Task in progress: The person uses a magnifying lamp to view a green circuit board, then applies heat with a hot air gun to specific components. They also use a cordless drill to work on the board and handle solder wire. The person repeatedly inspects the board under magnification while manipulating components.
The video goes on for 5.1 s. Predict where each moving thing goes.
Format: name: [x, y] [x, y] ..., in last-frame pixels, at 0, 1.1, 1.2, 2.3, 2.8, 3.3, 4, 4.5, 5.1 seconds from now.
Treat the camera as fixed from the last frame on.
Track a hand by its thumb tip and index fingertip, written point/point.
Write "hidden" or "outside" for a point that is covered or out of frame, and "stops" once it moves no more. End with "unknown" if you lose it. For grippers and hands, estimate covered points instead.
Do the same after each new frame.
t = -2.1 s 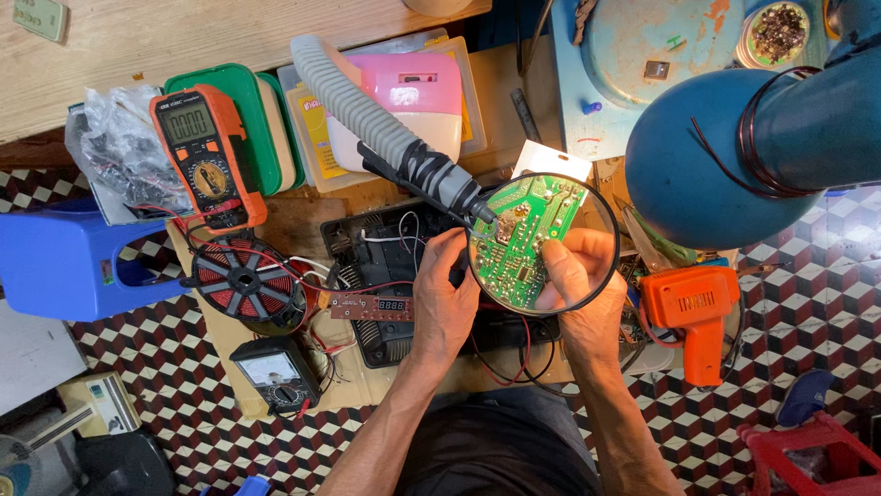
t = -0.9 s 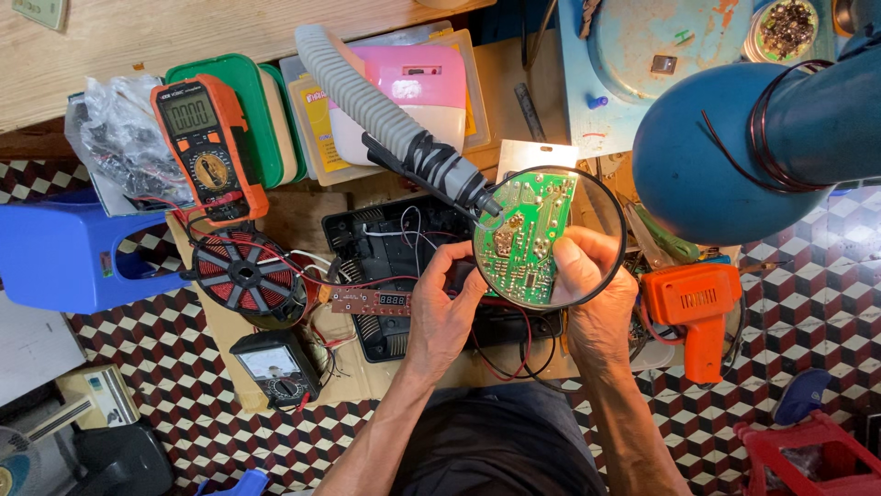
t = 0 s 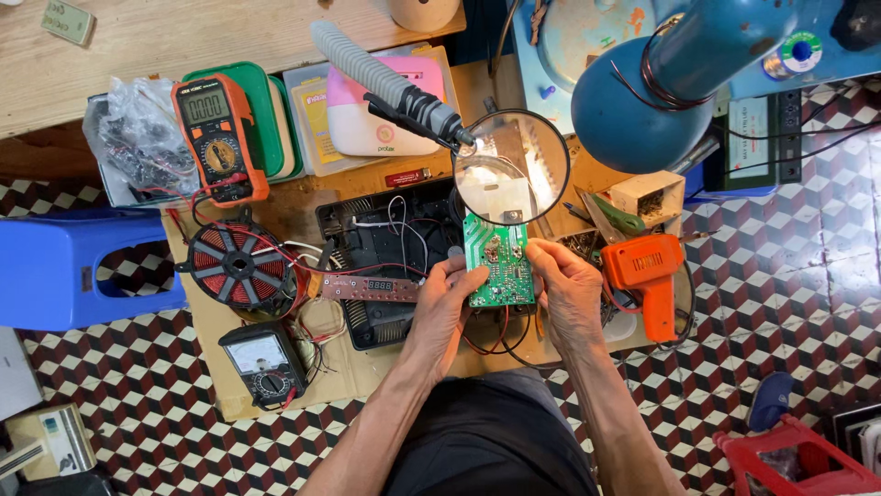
green circuit board: [498, 258] [491, 271] [489, 267] [508, 281] [508, 273] [526, 253] [534, 247] stops
yellow and black cordless drill: hidden [714, 130] [714, 130] [710, 146] [767, 156] outside [698, 348] [694, 347] [691, 342]
left hand: [480, 270]/[473, 258] [487, 278]/[486, 255] [487, 272]/[476, 248] [507, 283]/[473, 256] [503, 269]/[481, 247] [522, 256]/[501, 227] [531, 241]/[514, 208] [535, 248]/[515, 209] [533, 252]/[513, 211]
right hand: [534, 250]/[523, 243] [568, 289]/[555, 271] [636, 291]/[619, 274] [676, 138]/[673, 110] [747, 194]/[749, 190] outside [645, 355]/[648, 346] [642, 351]/[644, 337] [641, 349]/[641, 339]

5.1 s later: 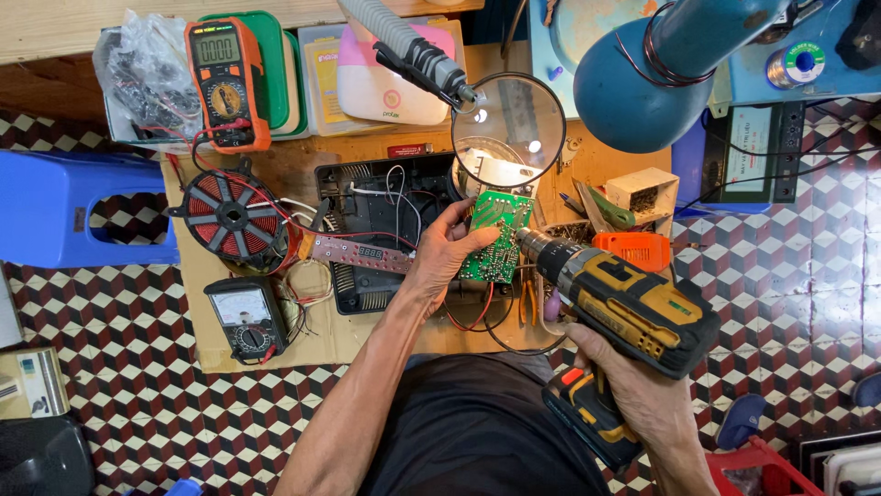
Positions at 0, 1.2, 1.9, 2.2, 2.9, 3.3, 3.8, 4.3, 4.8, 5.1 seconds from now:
yellow and black cordless drill: [626, 325] [622, 326] [624, 328] [624, 327] [622, 327] [621, 328] [621, 327] [620, 325] [618, 324] [652, 345]

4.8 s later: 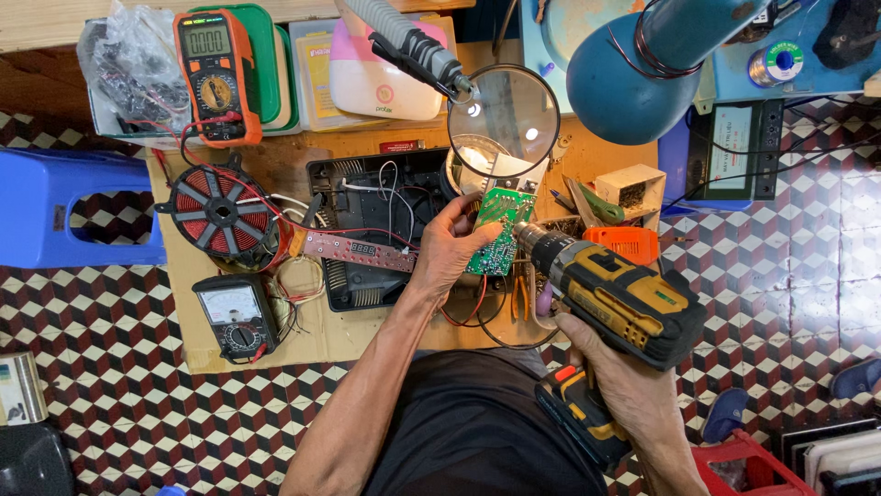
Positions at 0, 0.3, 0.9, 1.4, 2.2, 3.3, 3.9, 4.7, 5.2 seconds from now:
green circuit board: [498, 230] [488, 226] [489, 237] [511, 270] [513, 258] [441, 296] [482, 255] [490, 237] [489, 233]
yellow and black cordless drill: [617, 317] [651, 336] [797, 356] [788, 323] [761, 362] [733, 166] [650, 171] [685, 173] [685, 173]
left hand: [499, 229]/[489, 196] [487, 222]/[476, 191] [483, 227]/[483, 200] [508, 258]/[509, 234] [513, 234]/[525, 235] [438, 283]/[429, 261] [478, 242]/[460, 233] [478, 232]/[466, 206] [479, 226]/[480, 194]
right hand: [568, 324]/[569, 314] [593, 333]/[593, 318] [757, 344]/[771, 323] [765, 322]/[781, 303] [781, 378]/[746, 365] [708, 176]/[694, 183] [621, 155]/[621, 159] [714, 235]/[705, 230] [519, 225]/[509, 219]

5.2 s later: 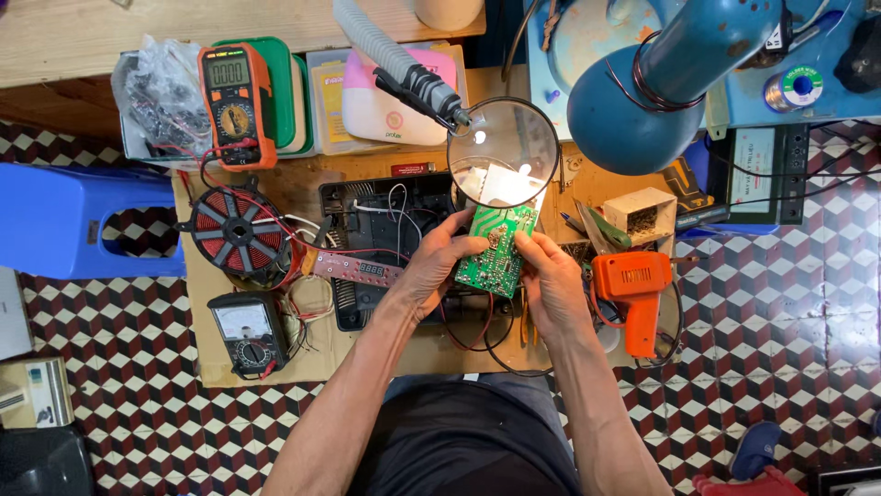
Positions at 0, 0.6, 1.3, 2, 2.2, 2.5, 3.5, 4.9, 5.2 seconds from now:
left hand: [484, 241]/[488, 210] [490, 229]/[479, 206] [487, 232]/[491, 232] [482, 233]/[490, 232] [480, 237]/[487, 236] [481, 237]/[486, 241] [486, 235]/[487, 246] stops

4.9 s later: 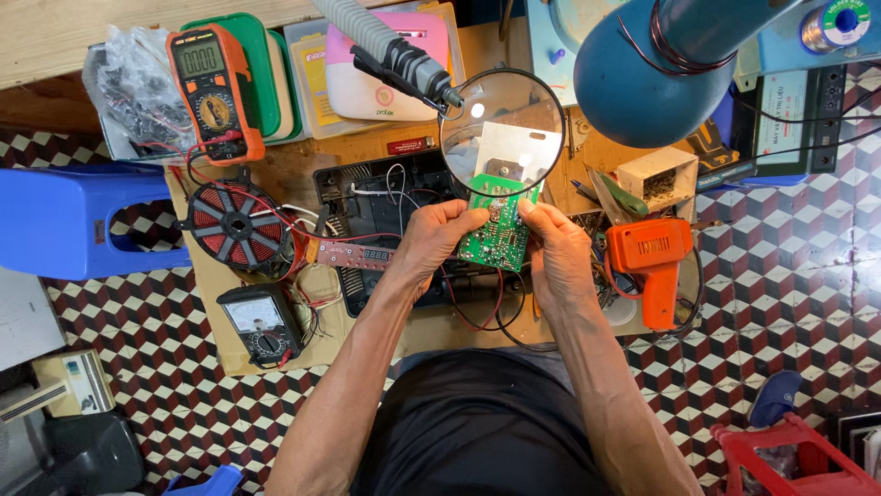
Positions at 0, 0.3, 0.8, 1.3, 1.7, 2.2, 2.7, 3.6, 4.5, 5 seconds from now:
green circuit board: [498, 222] [498, 223] [497, 223] [495, 223] [495, 219] [494, 220] [496, 222] [500, 218] [488, 208] [488, 213]
left hand: [485, 211]/[490, 221] [481, 209]/[487, 226] [485, 213]/[491, 219] [487, 202]/[487, 225] [489, 204]/[492, 217] [483, 198]/[490, 217] [486, 198]/[491, 218] [495, 208]/[494, 214] [472, 198]/[483, 202] [462, 202]/[467, 192]
right hand: [528, 208]/[516, 201] [529, 208]/[517, 201] [527, 208]/[517, 203] [525, 208]/[515, 203] [524, 210]/[513, 201] [524, 207]/[512, 202] [525, 207]/[514, 202] [530, 212]/[519, 198] [655, 257]/[650, 250] [634, 276]/[677, 256]

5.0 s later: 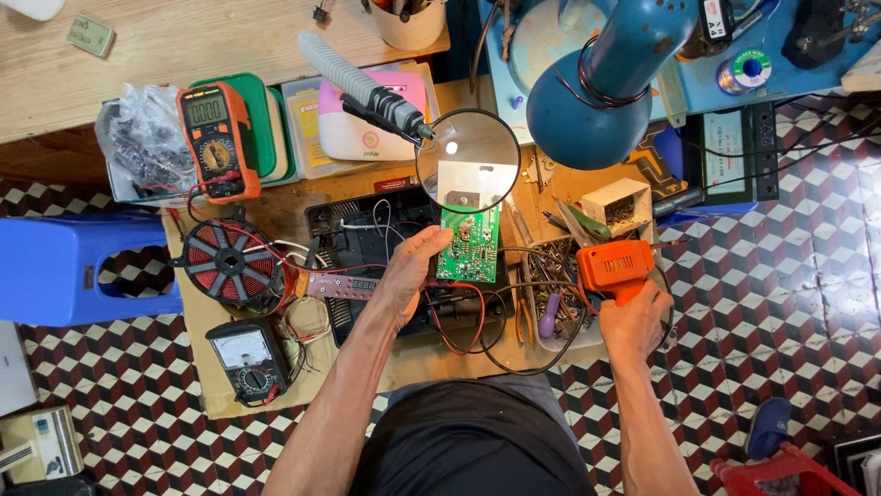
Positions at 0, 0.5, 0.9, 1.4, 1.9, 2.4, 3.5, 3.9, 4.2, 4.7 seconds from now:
green circuit board: [469, 242] [455, 236] [448, 226] [463, 217] [465, 224] stops
orange soldering gun: [615, 267] [679, 319] [649, 332] [624, 328] [618, 328] [640, 339] [769, 391] [825, 319] [829, 322] [837, 323]
left hand: [446, 233]/[451, 226] [435, 226]/[446, 223] [424, 215]/[432, 210] [450, 205]/[434, 211] [393, 181]/[395, 186] [336, 253]/[347, 243] [591, 259]/[585, 243] [628, 228]/[632, 226] [617, 235]/[615, 235] [641, 236]/[642, 234]
right hand: [610, 304]/[647, 284] [632, 338]/[656, 308] [578, 338]/[581, 320] [560, 339]/[558, 323] [554, 335]/[553, 325] [572, 342]/[576, 327] [687, 363]/[693, 357] [746, 311]/[749, 302] [754, 316]/[759, 306] [748, 319]/[759, 309]

